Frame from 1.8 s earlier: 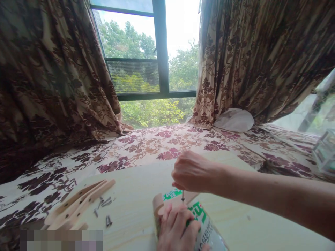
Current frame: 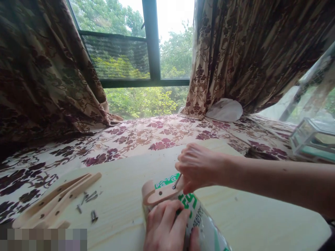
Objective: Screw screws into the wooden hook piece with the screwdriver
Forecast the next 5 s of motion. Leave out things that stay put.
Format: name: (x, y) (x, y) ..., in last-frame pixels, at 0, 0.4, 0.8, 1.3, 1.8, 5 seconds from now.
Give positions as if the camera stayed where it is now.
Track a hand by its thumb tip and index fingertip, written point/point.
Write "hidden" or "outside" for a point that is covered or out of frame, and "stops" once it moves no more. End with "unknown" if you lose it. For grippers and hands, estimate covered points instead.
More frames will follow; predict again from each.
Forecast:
black-handled screwdriver: (180, 177) (176, 181) (178, 179) (177, 179) (177, 180) (175, 171)
left hand: (187, 224)/(190, 213) (185, 220)/(186, 211) (183, 223)/(185, 204) stops
right hand: (185, 195)/(188, 174) (180, 196)/(186, 179) (176, 195)/(187, 178) (177, 192)/(186, 181) (176, 194)/(186, 182) (172, 165)/(177, 171)

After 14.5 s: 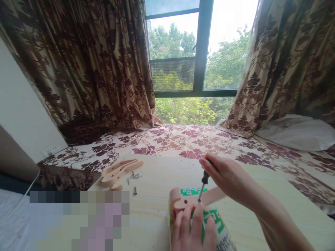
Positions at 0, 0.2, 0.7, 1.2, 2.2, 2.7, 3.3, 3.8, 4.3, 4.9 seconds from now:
small metal screw: (199, 201) (199, 201) (200, 200) (199, 200) (198, 199) (198, 196) (196, 191) (199, 186) (199, 184) (200, 187)
right hand: (200, 160)/(208, 170) (201, 162)/(210, 172) (197, 166)/(205, 175) (199, 166)/(207, 177) (199, 175)/(205, 183) (204, 179)/(203, 181) (204, 177)/(208, 179) (204, 176)/(209, 184) (208, 176)/(213, 183) (212, 176)/(214, 180)

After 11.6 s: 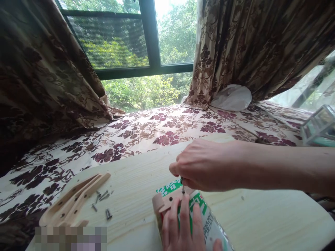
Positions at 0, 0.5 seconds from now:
left hand: (206, 229)/(196, 206) (215, 232)/(197, 206)

